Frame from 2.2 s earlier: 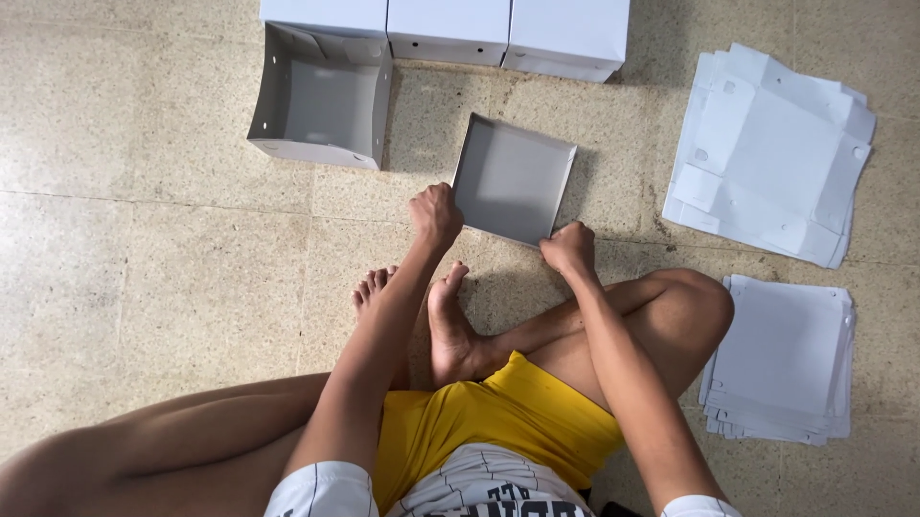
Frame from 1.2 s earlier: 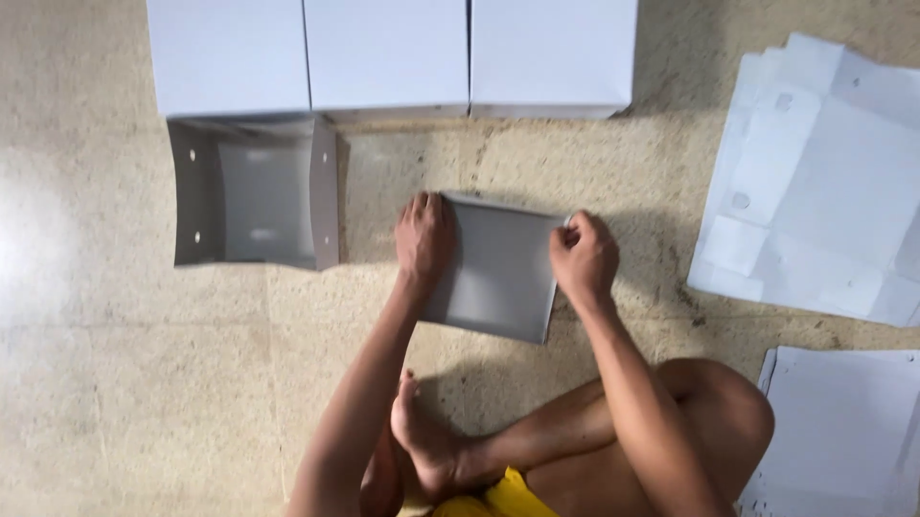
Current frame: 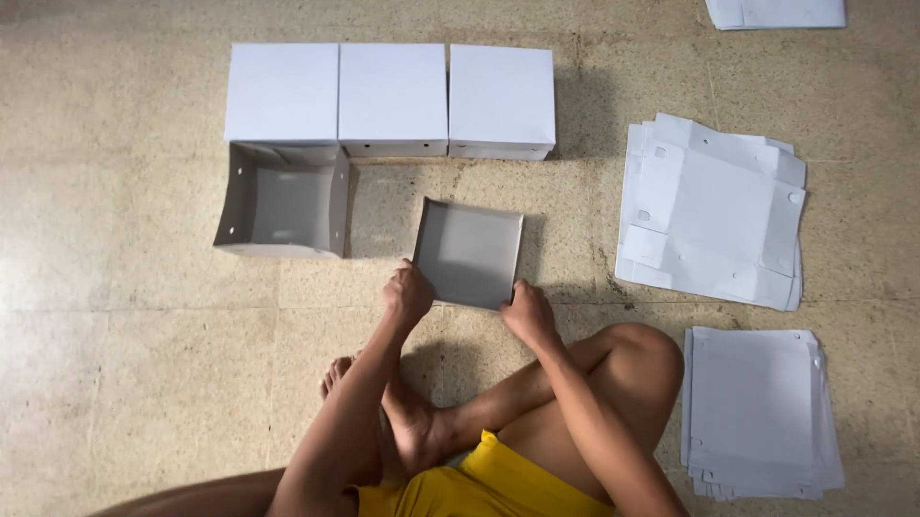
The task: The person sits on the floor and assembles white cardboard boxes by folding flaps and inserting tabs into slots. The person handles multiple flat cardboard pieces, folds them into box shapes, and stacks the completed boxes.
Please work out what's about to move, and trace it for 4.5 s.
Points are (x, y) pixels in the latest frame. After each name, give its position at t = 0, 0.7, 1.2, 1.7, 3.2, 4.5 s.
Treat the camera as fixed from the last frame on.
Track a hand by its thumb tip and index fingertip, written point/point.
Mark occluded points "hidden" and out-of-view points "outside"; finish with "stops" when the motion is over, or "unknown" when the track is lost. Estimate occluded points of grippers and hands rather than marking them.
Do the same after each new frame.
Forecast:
white cardboard box lid: (469, 254) (470, 252) (466, 237) (492, 256) (474, 164) (461, 240)
white cardboard box base with holes: (285, 200) (285, 200) (285, 200) (387, 222) (463, 244) (460, 265)
left hand: (420, 288)/(410, 279) (420, 291)/(418, 284) (348, 239)/(309, 219) (435, 282)/(437, 258) (433, 291)/(404, 253) (457, 299)/(454, 252)
right hand: (501, 306)/(511, 305) (510, 297)/(515, 301) (526, 257)/(530, 252) (540, 256)/(526, 261) (503, 184)/(498, 160) (501, 308)/(526, 286)

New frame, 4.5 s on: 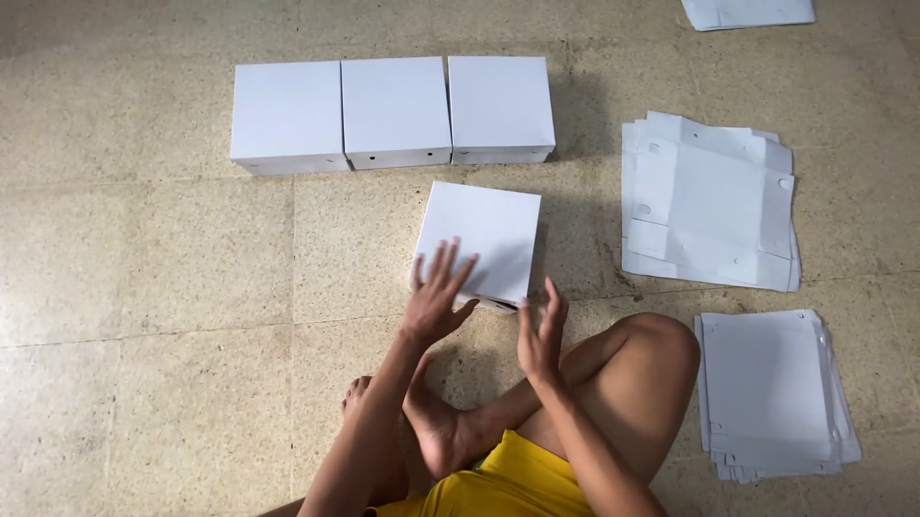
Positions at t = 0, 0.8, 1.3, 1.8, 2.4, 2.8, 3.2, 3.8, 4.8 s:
white cardboard box lid: (479, 241) (480, 232) (485, 224) (484, 220) (492, 232) (488, 212) (470, 242) (481, 227) (471, 264)
white cardboard box base with holes: (479, 266) (504, 249) (525, 240) (534, 236) (523, 238) (521, 221) (513, 243) (528, 234) (477, 279)
left hand: (477, 300)/(473, 253) (510, 292)/(499, 239) (484, 269)/(484, 242) (474, 260)/(472, 233) (491, 275)/(487, 241) (465, 245)/(479, 227) (446, 239)/(469, 213) (483, 311)/(515, 250) (535, 327)/(538, 264)
right hand: (524, 304)/(546, 281) (511, 289)/(539, 261) (530, 294)/(549, 267) (535, 284)/(551, 255) (517, 276)/(534, 242) (529, 274)/(534, 234) (556, 290)/(535, 245) (527, 316)/(537, 267) (553, 284)/(536, 267)

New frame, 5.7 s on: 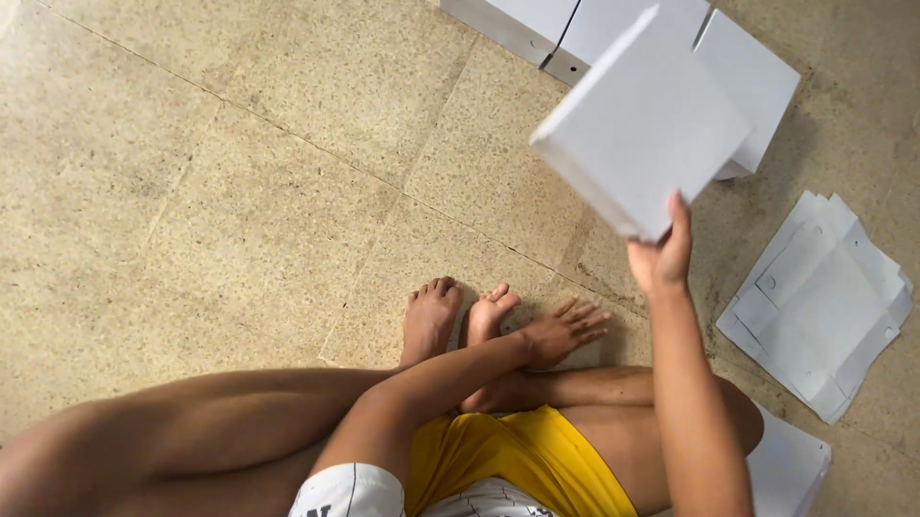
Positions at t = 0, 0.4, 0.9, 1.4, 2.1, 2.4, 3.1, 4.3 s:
white cardboard box lid: (643, 122) outside outside outside stops
white cardboard box base with holes: (635, 141) (552, 5) (565, 9) outside stops
left hand: (572, 349)/(606, 332) (588, 341)/(608, 326) (595, 346)/(609, 325) (578, 349)/(604, 324) (597, 367)/(597, 355) (730, 437)/(745, 404) (737, 376)/(761, 359) (742, 369)/(770, 337)
right hand: (678, 191)/(663, 183) outside outside (781, 401)/(785, 393) (653, 456)/(656, 460) (669, 468)/(678, 475) (682, 472)/(688, 480) (696, 479)/(704, 488)

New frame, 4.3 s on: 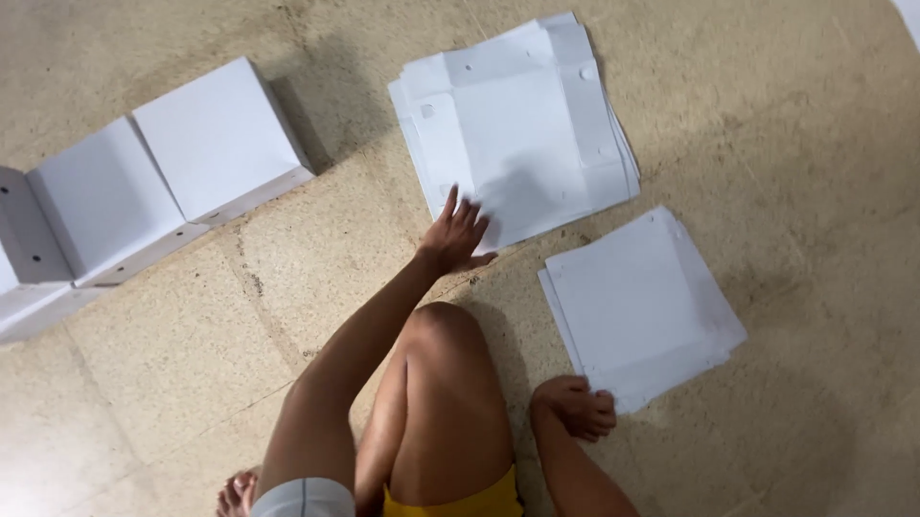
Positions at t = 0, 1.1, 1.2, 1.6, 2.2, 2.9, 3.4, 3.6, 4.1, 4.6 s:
flat cardboard box blank, white with grey back: (515, 129) (523, 135) (517, 138) (520, 139) (518, 143) (394, 209) (301, 259) (261, 280) (250, 334) (243, 326)
left hand: (500, 257)/(485, 214) (519, 223)/(506, 215) (513, 215)/(505, 212) (522, 226)/(512, 225) (525, 223)/(522, 216) unknown
right hand: (571, 365)/(584, 363) (582, 378)/(596, 377) (583, 379)/(596, 379) (582, 379)/(596, 378) (585, 383)/(599, 382) (587, 386)/(600, 384) (585, 382)/(598, 379) (582, 372)/(595, 366) (579, 355)/(589, 347) (574, 350)/(582, 340)

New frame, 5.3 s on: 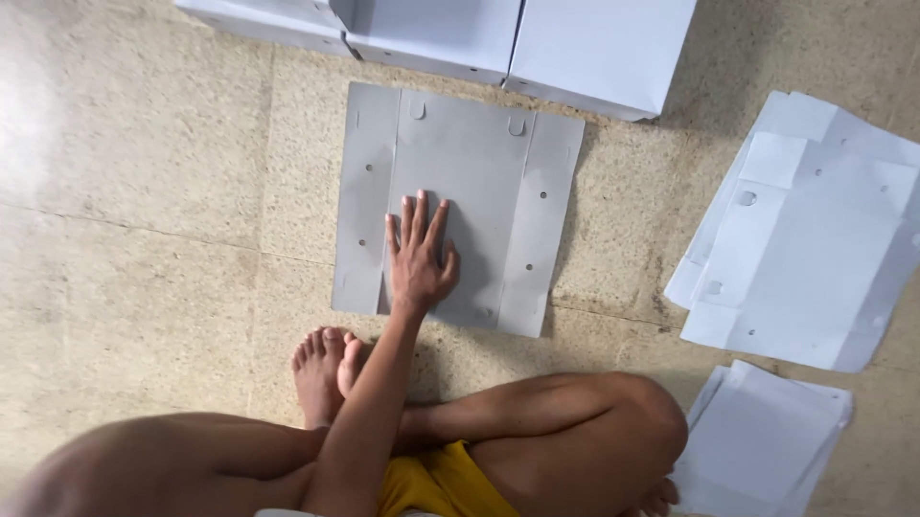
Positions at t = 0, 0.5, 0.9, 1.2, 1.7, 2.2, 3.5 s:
flat cardboard box blank, white with grey back: (456, 208) (447, 207) (436, 215) (442, 204) (437, 211) (420, 213) (415, 225)
left hand: (453, 244)/(447, 196) (445, 245)/(445, 200) (437, 287)/(446, 248) (449, 274)/(453, 242) (443, 284)/(448, 247) (440, 287)/(449, 257) (452, 292)/(461, 253)
right hand: (704, 402)/(720, 402) (672, 453)/(688, 456) (683, 462)/(699, 466) (667, 362)/(670, 348) (517, 301)/(546, 280) (450, 317)/(466, 276) (480, 318)/(477, 316)

